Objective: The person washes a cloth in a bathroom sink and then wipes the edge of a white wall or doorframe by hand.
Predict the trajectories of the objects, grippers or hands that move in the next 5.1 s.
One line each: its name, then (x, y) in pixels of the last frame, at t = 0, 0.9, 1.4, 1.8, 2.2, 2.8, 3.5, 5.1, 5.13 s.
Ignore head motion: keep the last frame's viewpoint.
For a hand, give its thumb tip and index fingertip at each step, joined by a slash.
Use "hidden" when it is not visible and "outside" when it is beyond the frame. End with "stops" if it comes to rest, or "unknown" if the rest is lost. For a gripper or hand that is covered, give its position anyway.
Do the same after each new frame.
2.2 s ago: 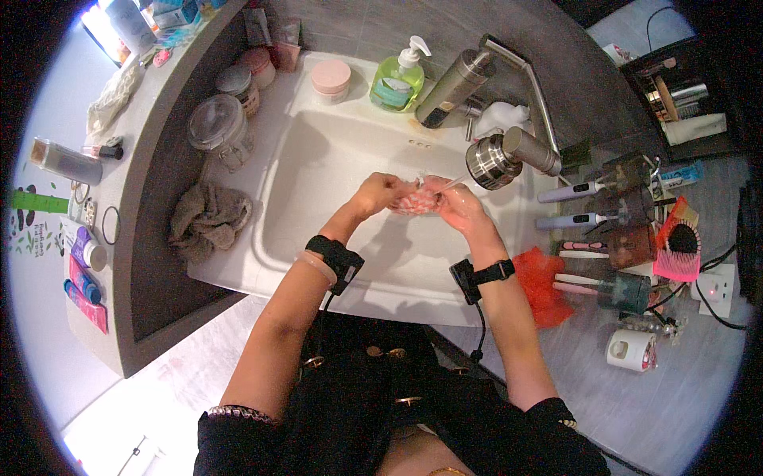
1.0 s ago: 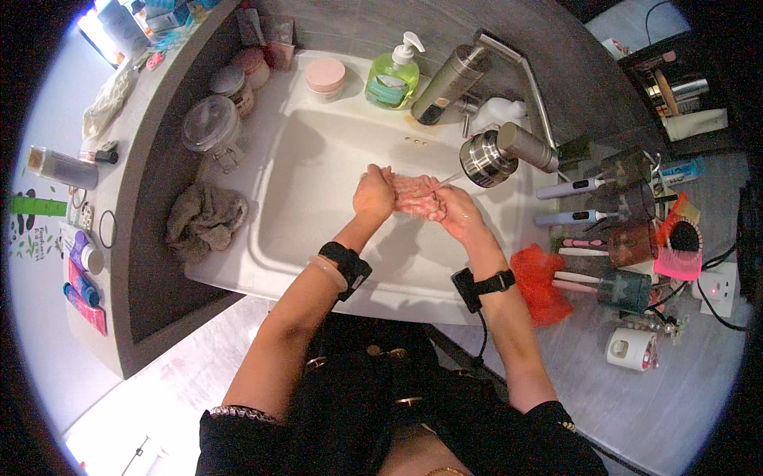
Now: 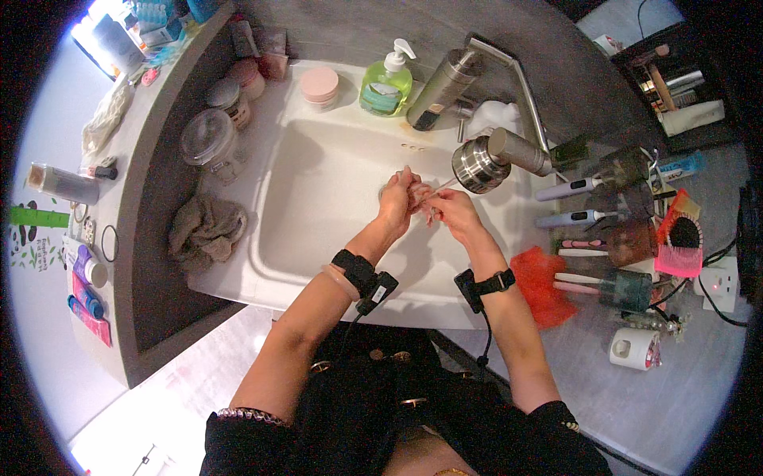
pink and white patterned cloth: (420, 198) (425, 199) (411, 204) (411, 206) (410, 208) (417, 196) (404, 208) (420, 193) (421, 193)
left hand: (406, 170)/(415, 179) (430, 186)/(424, 186) (397, 183)/(401, 181) (442, 191)/(432, 198) (400, 173)/(395, 182) (435, 205)/(425, 190) (385, 172)/(374, 184) (427, 199)/(413, 195) (429, 199)/(415, 195)
right hand: (424, 197)/(422, 196) (424, 172)/(412, 178) (414, 189)/(407, 195) (419, 188)/(408, 192) (418, 176)/(403, 189) (425, 182)/(416, 182) (415, 184)/(403, 193) (420, 178)/(415, 182) (420, 177)/(414, 181)

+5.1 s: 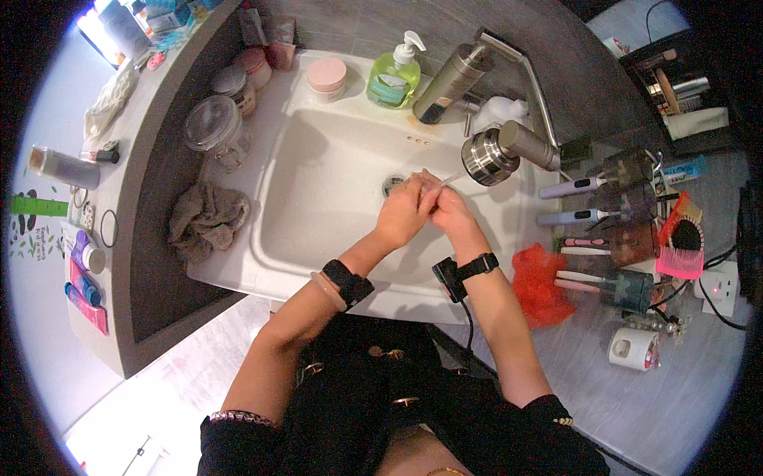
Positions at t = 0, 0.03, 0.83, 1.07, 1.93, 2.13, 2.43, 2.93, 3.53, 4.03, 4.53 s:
pink and white patterned cloth: (427, 187) (428, 187) (412, 196) (433, 193) (407, 193) (419, 194) (414, 193) (406, 191) (408, 194) (415, 182) (410, 194)
left hand: (433, 193)/(420, 189) (436, 192)/(422, 188) (400, 173)/(400, 186) (446, 193)/(430, 185) (408, 180)/(400, 190) (430, 204)/(425, 194) (426, 188)/(418, 184) (403, 191)/(399, 186) (431, 216)/(420, 189) (427, 189)/(420, 187) (408, 173)/(397, 176)
right hand: (427, 172)/(422, 176) (427, 171)/(420, 174) (422, 182)/(413, 187) (432, 177)/(425, 180) (417, 171)/(410, 183) (417, 170)/(406, 182) (406, 165)/(401, 172) (413, 172)/(411, 179) (412, 172)/(406, 177) (404, 170)/(393, 174) (430, 160)/(419, 176)

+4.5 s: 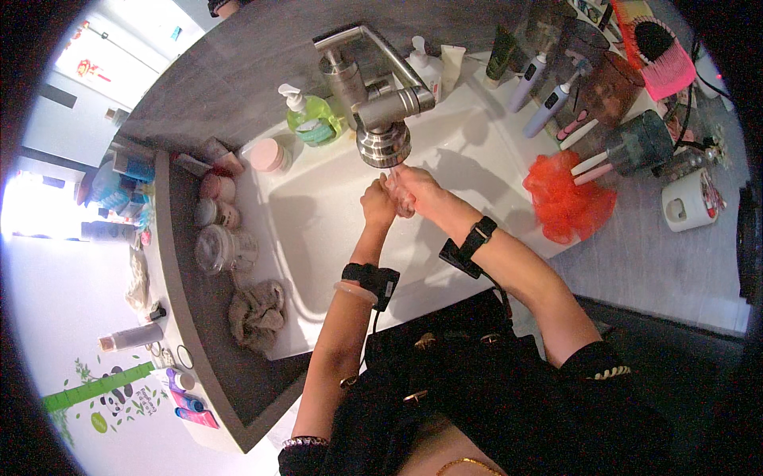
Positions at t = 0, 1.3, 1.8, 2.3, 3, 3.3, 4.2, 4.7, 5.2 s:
pink and white patterned cloth: (399, 194) (386, 192) (394, 187) (392, 190) (387, 192) (396, 185) (389, 207) (390, 221) (380, 221)
left hand: (387, 177)/(384, 185) (375, 180)/(372, 178) (396, 195)/(383, 189) (367, 190)/(364, 197) (370, 182)/(386, 175) (380, 173)/(394, 172) (374, 188)/(379, 208) (361, 197)/(383, 210) (361, 194)/(387, 198)
right hand: (391, 157)/(390, 176) (385, 177)/(378, 185) (391, 173)/(386, 177) (403, 180)/(400, 179) (384, 173)/(382, 178) (406, 134)/(406, 139) (395, 166)/(391, 178) (377, 205)/(380, 214) (375, 212)/(380, 211)

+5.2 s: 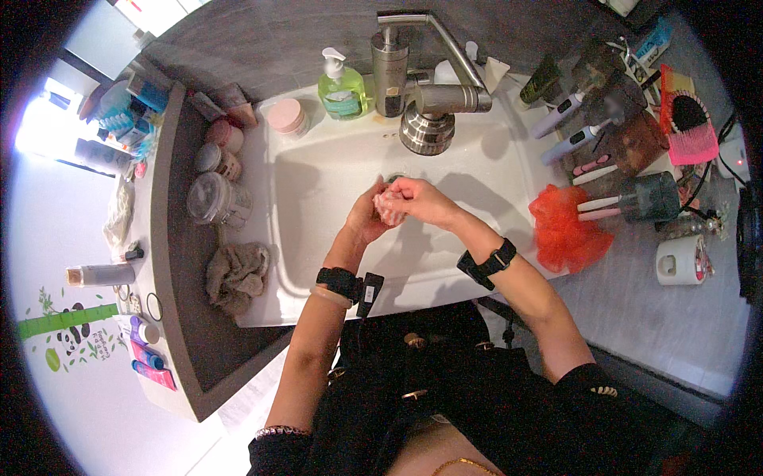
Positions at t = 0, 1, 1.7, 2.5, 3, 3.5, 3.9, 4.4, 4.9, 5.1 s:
left hand: (376, 176)/(400, 187) (407, 223)/(393, 222) (389, 200)/(391, 185) (391, 200)/(383, 198) (393, 210)/(388, 203) (384, 201)/(382, 196) (390, 200)/(382, 197) (401, 224)/(391, 225) (389, 201)/(384, 197) (392, 201)/(384, 197)
right hand: (388, 197)/(392, 198) (396, 213)/(393, 199) (397, 204)/(405, 201) (403, 202)/(390, 178) (400, 200)/(399, 194) (398, 207)/(402, 207) (398, 205)/(402, 200) (400, 208)/(392, 198) (394, 206)/(403, 207) (399, 218)/(403, 219)

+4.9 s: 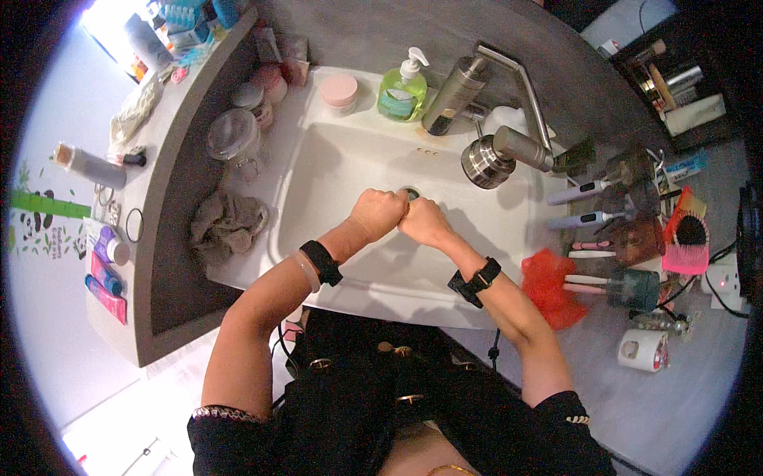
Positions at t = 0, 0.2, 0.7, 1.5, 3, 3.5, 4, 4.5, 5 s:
pink and white patterned cloth: (403, 212) (403, 217) (405, 216) (399, 222) (406, 199) (404, 201) (401, 199) (390, 202) (382, 212)
left hand: (397, 210)/(394, 204) (400, 210)/(394, 204) (402, 210)/(392, 205) (398, 229)/(388, 226) (407, 209)/(402, 209) (397, 210)/(400, 210) (372, 200)/(378, 198) (382, 197)/(380, 181) (381, 198)/(377, 198)
right hand: (402, 216)/(408, 219) (402, 229)/(405, 231) (401, 224)/(409, 222) (401, 223)/(405, 222) (403, 175)/(402, 179) (403, 187)/(403, 182) (392, 176)/(403, 201) (393, 172)/(380, 197) (422, 198)/(417, 195)

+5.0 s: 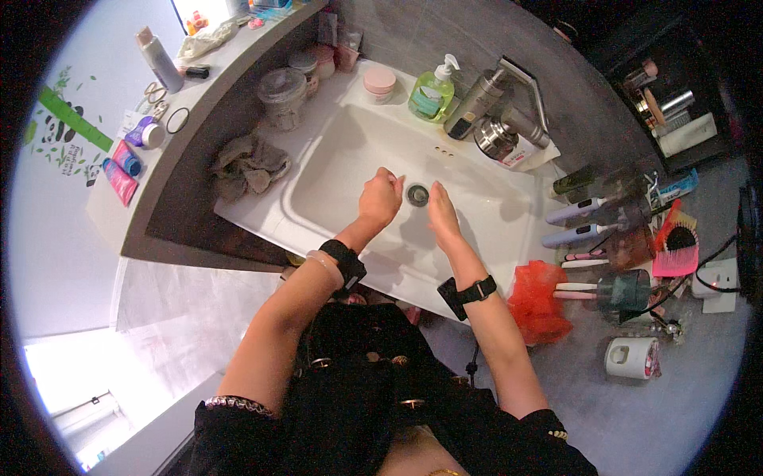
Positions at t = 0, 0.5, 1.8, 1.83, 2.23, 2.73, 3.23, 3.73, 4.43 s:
pink and white patterned cloth: (397, 190) (408, 208) (160, 344) (154, 345) (115, 318) (90, 255) (69, 266) (79, 302) (79, 295)
left hand: (398, 177)/(395, 177) (409, 193)/(398, 211) (159, 350)/(157, 335) (154, 352)/(152, 337) (111, 331)/(113, 327) (76, 258)/(84, 256) (60, 269)/(61, 270) (72, 326)/(80, 319) (72, 271)/(75, 283)
right hand: (435, 184)/(430, 186) (415, 201)/(411, 197) (158, 346)/(158, 334) (153, 347)/(152, 335) (113, 302)/(117, 299) (85, 226)/(88, 233) (56, 247)/(62, 257) (70, 291)/(74, 292) (80, 314)/(81, 321)

